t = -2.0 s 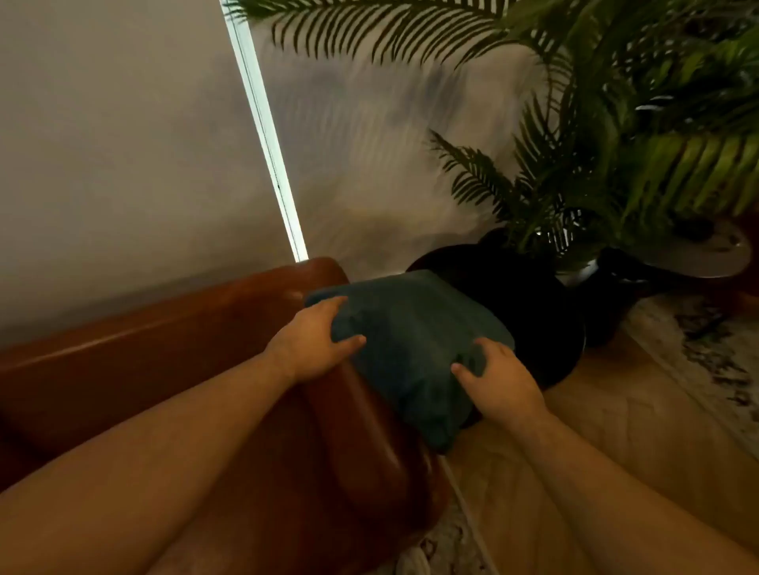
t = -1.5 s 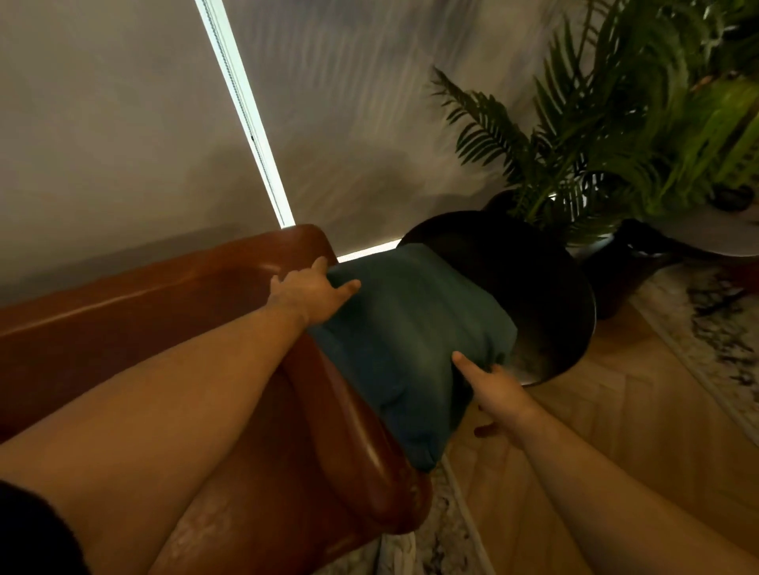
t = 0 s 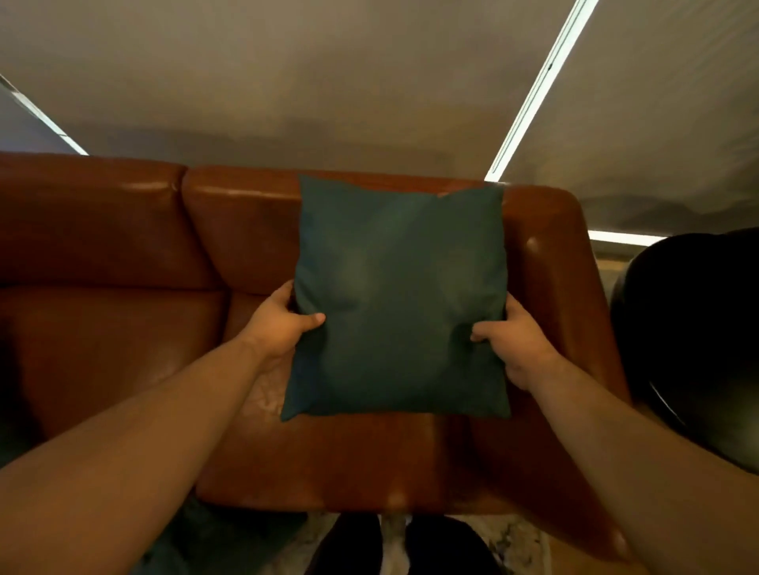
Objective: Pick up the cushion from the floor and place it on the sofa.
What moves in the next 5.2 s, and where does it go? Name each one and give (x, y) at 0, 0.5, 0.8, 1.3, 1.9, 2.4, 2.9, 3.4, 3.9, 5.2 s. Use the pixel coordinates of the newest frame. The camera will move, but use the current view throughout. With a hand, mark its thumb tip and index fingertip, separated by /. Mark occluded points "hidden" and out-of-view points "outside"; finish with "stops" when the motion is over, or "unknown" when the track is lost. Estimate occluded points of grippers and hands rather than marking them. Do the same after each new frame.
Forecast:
dark green square cushion: (219, 539) (219, 539) (219, 539) (219, 539) (219, 539) (219, 539) (219, 539) (219, 539) (219, 539) (174, 554)
left hand: (319, 323)/(312, 292) (342, 318)/(331, 305) (341, 307)/(329, 296) (342, 310)/(331, 293) (265, 394)/(249, 367) outside outside outside outside outside
right hand: (471, 339)/(479, 292) (436, 319)/(455, 308) (437, 308)/(454, 297) (437, 301)/(456, 295) (427, 369)/(436, 340) (345, 542)/(352, 488) outside outside outside (199, 568)/(201, 572)

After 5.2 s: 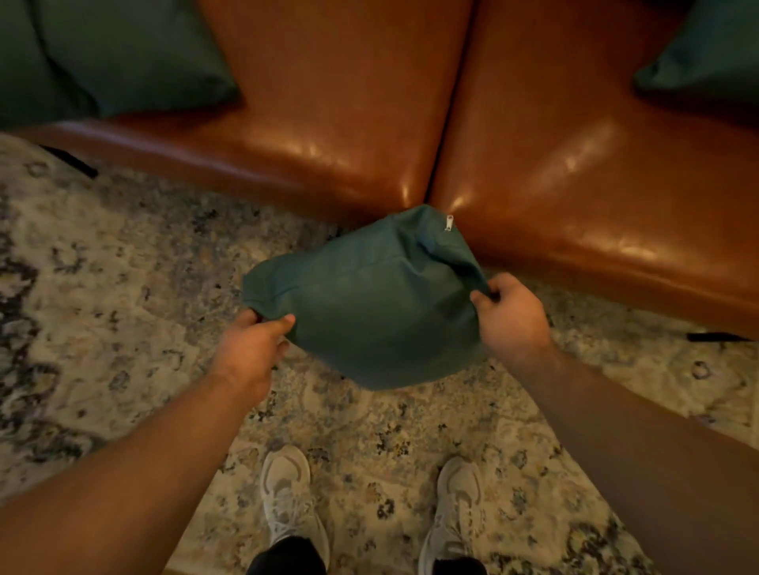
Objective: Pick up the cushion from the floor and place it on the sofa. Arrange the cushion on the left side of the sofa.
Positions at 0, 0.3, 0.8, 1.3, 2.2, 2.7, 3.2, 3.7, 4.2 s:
dark green square cushion: (374, 302) (386, 274) outside outside outside outside outside stops
left hand: (291, 317)/(287, 300) (217, 183)/(210, 147) unknown
right hand: (476, 289)/(479, 296) (568, 225)/(577, 250) unknown

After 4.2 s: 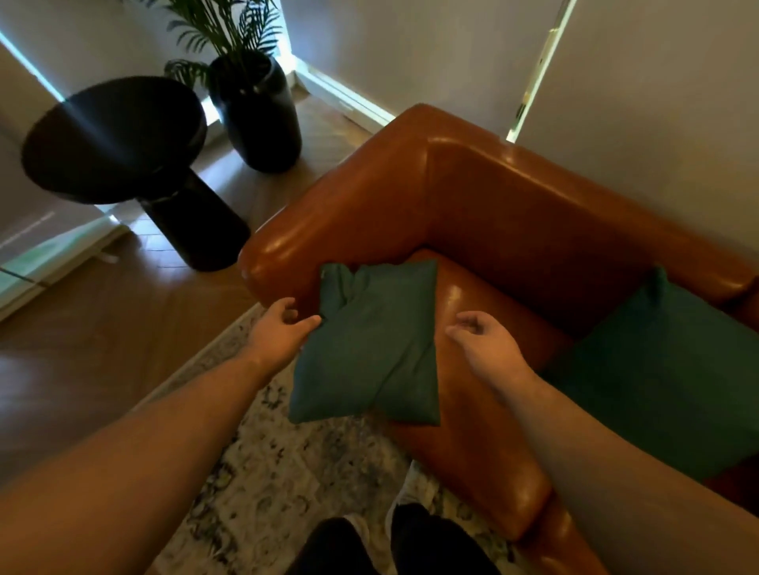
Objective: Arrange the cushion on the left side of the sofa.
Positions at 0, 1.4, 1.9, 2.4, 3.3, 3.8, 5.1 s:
dark green square cushion: (370, 344) (412, 313) (490, 255) (485, 261) (479, 271) stops
left hand: (317, 313)/(290, 294) (385, 295)/(389, 273) (450, 243)/(456, 215) (455, 231)/(458, 214) (620, 229)/(631, 212) outside outside
right hand: (449, 324)/(456, 316) (447, 309)/(463, 307) (518, 263)/(542, 254) (501, 270)/(527, 264) outside outside outside

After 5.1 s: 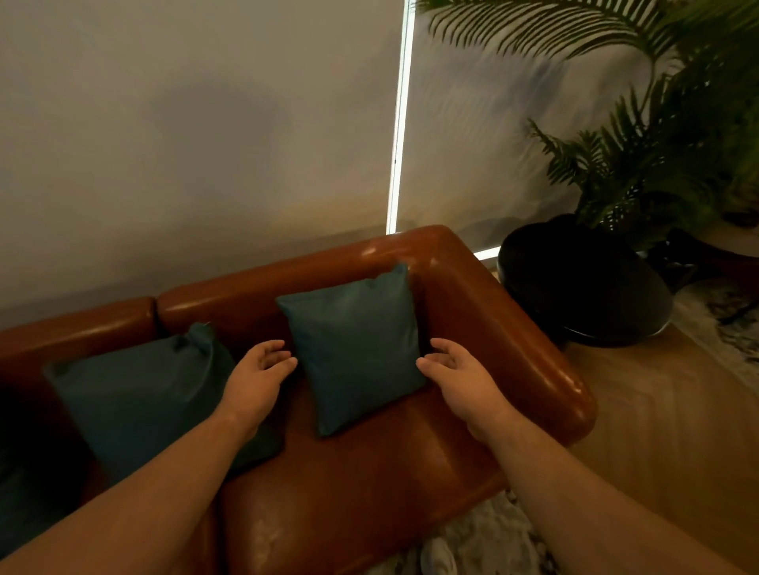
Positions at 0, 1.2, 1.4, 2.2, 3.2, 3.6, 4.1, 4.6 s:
dark green square cushion: (356, 346) (359, 338) (358, 334) (377, 430) (374, 424) stops
left hand: (293, 359)/(283, 342) (337, 363)/(294, 359) (340, 372)/(313, 364) (334, 432)/(309, 415) (377, 430)/(357, 405) (328, 420)/(316, 431) (324, 431)/(319, 443) (313, 368)/(307, 382)
right hand: (420, 357)/(433, 337) (406, 335)/(412, 322) (401, 335)/(413, 324) (410, 404)/(418, 381) (376, 391)/(379, 368) (349, 396)/(348, 370) (325, 413)/(325, 385) (341, 394)/(339, 377)

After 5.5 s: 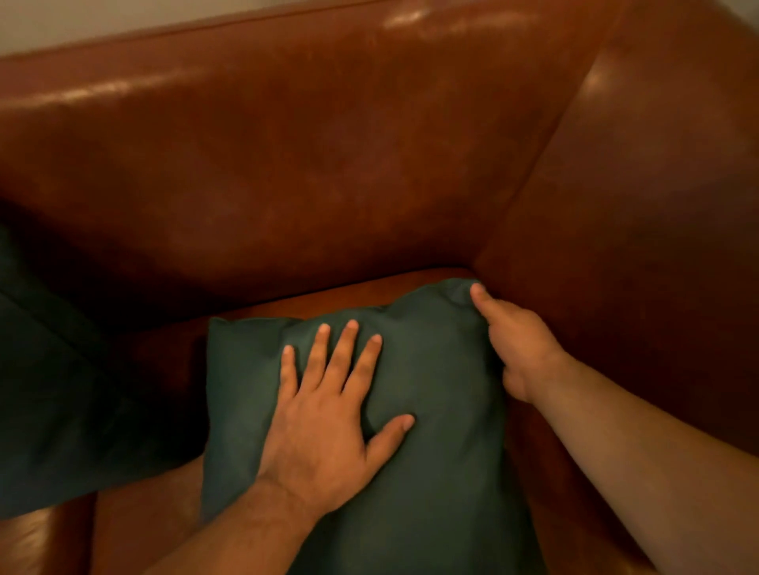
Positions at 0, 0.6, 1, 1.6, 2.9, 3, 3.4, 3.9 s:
dark green square cushion: (362, 445) (362, 462) (358, 457) (360, 417) (372, 418) (379, 415) (403, 419) (423, 434)
left hand: (405, 415)/(373, 338) (448, 406)/(417, 339) (506, 492)/(449, 386) outside/(487, 475) outside/(237, 538) outside/(233, 559) outside outside
right hand: (463, 285)/(454, 301) (483, 352)/(472, 364) (517, 377)/(484, 390) (526, 451)/(500, 453) (518, 552)/(515, 520) (525, 558)/(523, 509) outside/(346, 515) (221, 481)/(266, 419)

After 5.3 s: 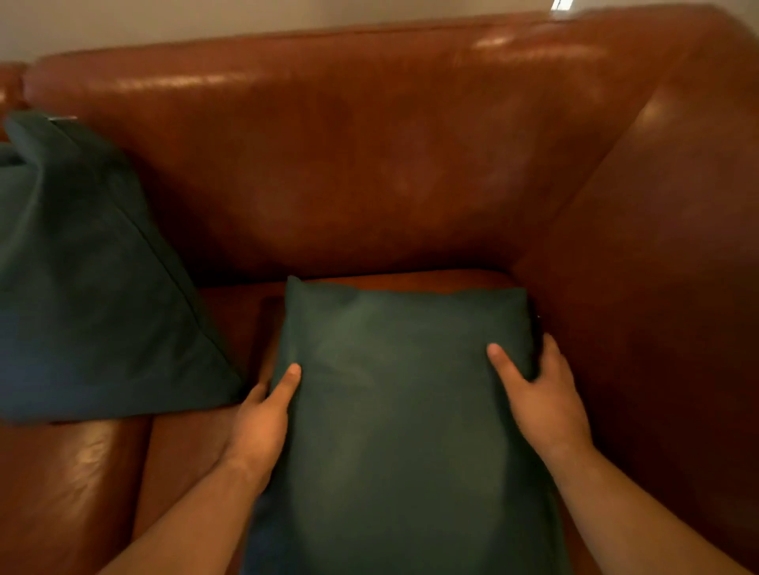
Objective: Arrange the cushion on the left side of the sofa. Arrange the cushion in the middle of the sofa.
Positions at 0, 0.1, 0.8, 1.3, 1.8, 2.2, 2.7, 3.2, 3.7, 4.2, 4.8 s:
dark green square cushion: (406, 433) (406, 433) (417, 259) (433, 259) (457, 242) stops
dark green square cushion: (89, 285) (89, 285) (89, 285) (89, 285) (89, 285) (89, 285) (89, 285) (88, 277) (77, 459) (107, 484) (117, 457)
left hand: (295, 367)/(294, 375) (298, 362)/(298, 371) (277, 214)/(280, 195) (342, 256)/(267, 199) (243, 270)/(209, 212) outside outside outside outside outside outside
right hand: (489, 344)/(531, 335) (497, 344)/(508, 363) (547, 166)/(557, 159) (464, 252)/(464, 203) (330, 277)/(328, 226) (2, 328)/(34, 257) (26, 298)/(68, 250) (9, 300)/(76, 269) (51, 396)/(115, 397) (124, 375)/(175, 376) (172, 337)/(190, 352)

